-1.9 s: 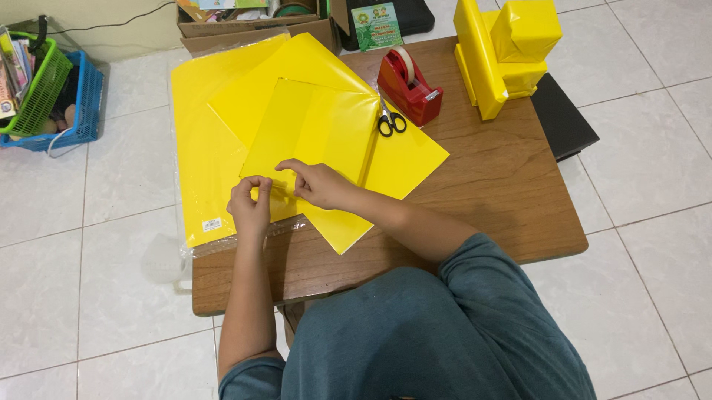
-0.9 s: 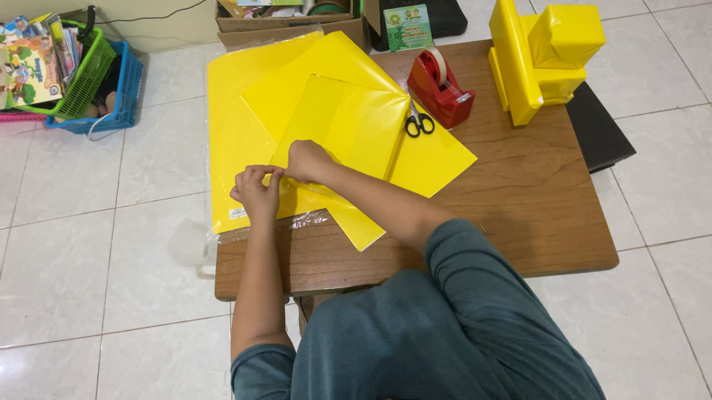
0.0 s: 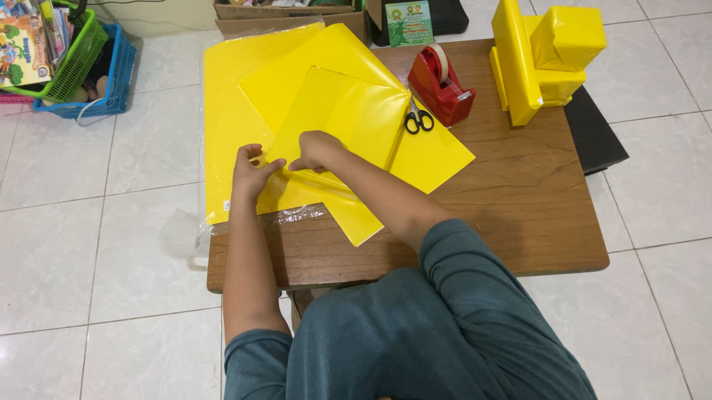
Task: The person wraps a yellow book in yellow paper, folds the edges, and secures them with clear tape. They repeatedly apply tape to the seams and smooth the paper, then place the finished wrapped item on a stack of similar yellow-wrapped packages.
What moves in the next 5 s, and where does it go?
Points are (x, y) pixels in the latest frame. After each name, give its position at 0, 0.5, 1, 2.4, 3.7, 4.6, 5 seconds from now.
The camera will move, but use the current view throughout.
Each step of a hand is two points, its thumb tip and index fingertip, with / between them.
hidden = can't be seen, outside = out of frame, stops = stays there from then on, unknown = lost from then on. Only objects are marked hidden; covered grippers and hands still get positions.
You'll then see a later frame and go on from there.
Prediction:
piece of clear tape: hidden hidden hidden (455, 104) (341, 186) (345, 189) (348, 192)
left hand: (283, 162)/(259, 149) (280, 162)/(269, 149) (393, 148)/(384, 125) (317, 149)/(306, 123) (340, 191)/(333, 186) (340, 189)/(322, 174) (341, 193)/(341, 190)
right hand: (293, 171)/(317, 166) (288, 173)/(301, 158) (458, 114)/(462, 110) (455, 107)/(454, 114) (342, 192)/(345, 186) (351, 192)/(359, 170) (349, 197)/(355, 195)

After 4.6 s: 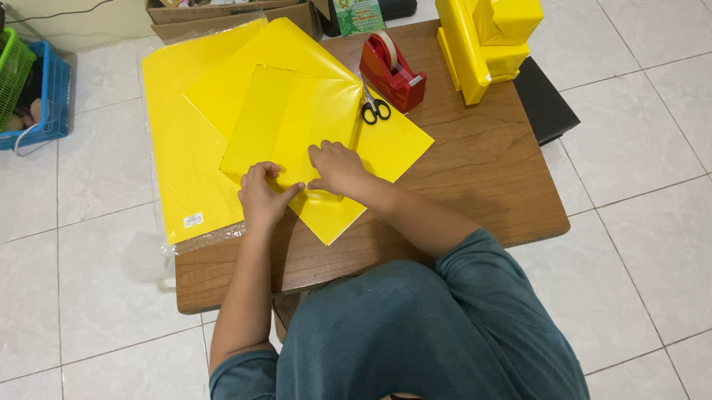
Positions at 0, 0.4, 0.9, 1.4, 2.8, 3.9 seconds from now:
piece of clear tape: hidden hidden hidden hidden (421, 96) (263, 177)
left hand: (300, 186)/(279, 174) (301, 190)/(301, 187) (266, 186)/(264, 181) (267, 183)/(267, 175) (230, 180)/(215, 171) (260, 178)/(254, 179)
right hand: (312, 188)/(318, 164) (309, 193)/(315, 190) (319, 201)/(311, 192) (398, 101)/(398, 95) (418, 99)/(420, 99) (270, 184)/(270, 176)

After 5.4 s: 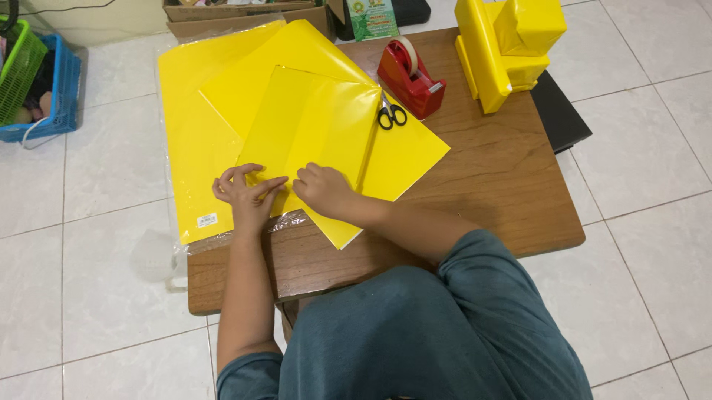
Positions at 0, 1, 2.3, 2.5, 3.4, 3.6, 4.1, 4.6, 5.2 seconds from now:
yellow paper-wrapped book: (310, 128) (315, 136) (301, 146) (308, 139) (306, 124) (315, 120) (309, 122) stops
left hand: (281, 188)/(281, 181) (260, 176)/(232, 167) (338, 211)/(346, 186) (289, 201)/(312, 193) (341, 175)/(341, 153) (314, 183)/(319, 163) (343, 177)/(352, 153) (358, 163)/(353, 149) (303, 186)/(288, 165)
right hand: (302, 192)/(305, 188) (378, 129)/(386, 105) (373, 132)/(354, 97) (375, 147)/(378, 113) (360, 163)/(354, 152) (410, 119)/(408, 113) (418, 82)/(422, 86) (421, 99)/(426, 103) (423, 97)/(426, 98)

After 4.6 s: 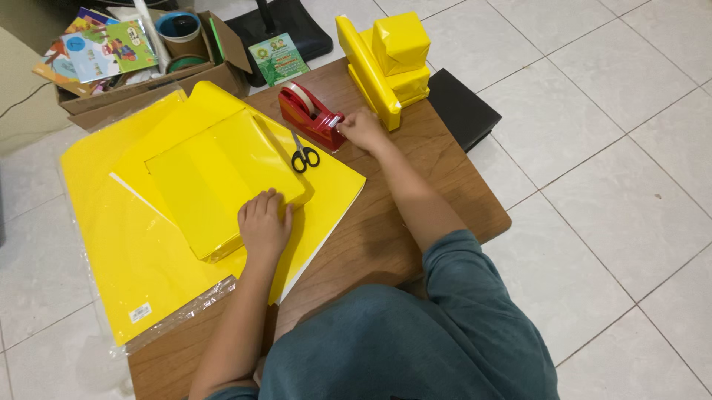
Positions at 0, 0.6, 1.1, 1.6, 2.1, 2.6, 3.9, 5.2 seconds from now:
piece of clear tape: (335, 122) (337, 126) (317, 164) (278, 213) (281, 213) (279, 210) hidden hidden
left hand: (288, 206)/(280, 194) (240, 242)/(220, 226) (255, 227)/(237, 212) (277, 218)/(271, 218) (276, 220)/(272, 219) (272, 215)/(269, 215) (240, 227)/(236, 228) (210, 248)/(202, 243)
right hand: (338, 129)/(344, 132) (338, 128)/(343, 127) (323, 168)/(320, 166) (285, 216)/(280, 213) (284, 208)/(271, 185) (285, 207)/(286, 184) (319, 153)/(317, 147) (348, 141)/(350, 139)

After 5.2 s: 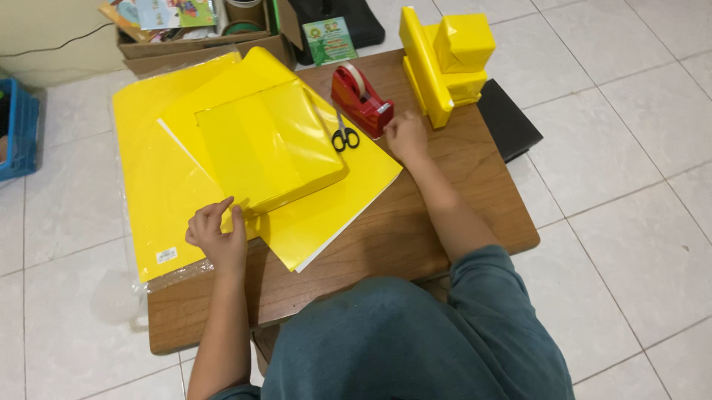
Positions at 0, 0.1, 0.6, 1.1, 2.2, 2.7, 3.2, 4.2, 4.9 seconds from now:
piece of clear tape: (386, 127) (360, 139) (262, 197) (265, 198) (261, 199) (258, 195) (261, 194) hidden hidden
left hand: (238, 209)/(232, 202) (242, 209)/(233, 200) (263, 205)/(255, 198) (261, 201)/(255, 201) (260, 202)/(255, 205) (261, 200)/(248, 198) (256, 201)/(256, 201) (214, 216)/(207, 211) (213, 217)/(208, 211)
right hand: (387, 128)/(390, 126) (361, 141)/(361, 138) (271, 204)/(264, 200) (272, 193)/(264, 173) (267, 198)/(260, 180) (265, 192)/(265, 178) (271, 200)/(265, 194) (376, 95)/(380, 98) (386, 112)/(391, 113)

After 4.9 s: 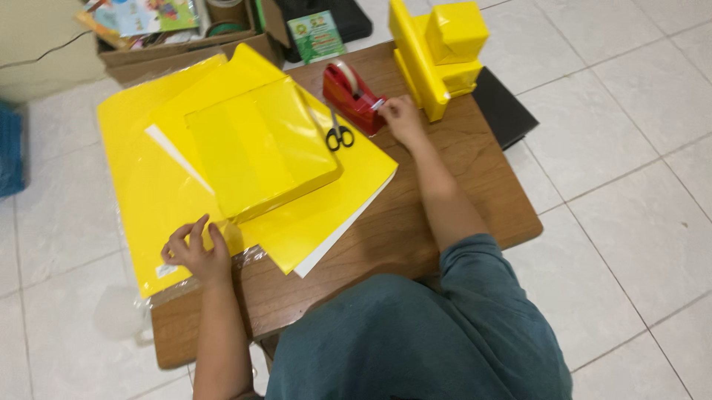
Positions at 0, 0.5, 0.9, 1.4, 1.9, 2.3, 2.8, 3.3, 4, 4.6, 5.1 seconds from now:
piece of clear tape: (378, 107) (374, 116) (235, 208) (225, 213) (222, 213) (223, 215) (229, 212) (225, 210) (230, 209) hidden hidden
left hand: (212, 225)/(206, 220) (212, 222)/(204, 214) (230, 219)/(216, 210) (230, 217)/(222, 217) (228, 217)/(219, 214) (228, 215)/(210, 208) (232, 215)/(216, 207) (231, 213)/(225, 211) (228, 216)/(226, 215) (230, 217)/(207, 207) (228, 221)/(188, 205)
right hand: (380, 110)/(384, 111) (376, 114)/(378, 113) (248, 209)/(241, 204) (234, 219)/(232, 215) (244, 214)/(227, 212) (242, 214)/(227, 213) (240, 207)/(234, 200) (231, 214)/(230, 194) (237, 212)/(238, 210) (258, 204)/(245, 191) (312, 185)/(314, 164)

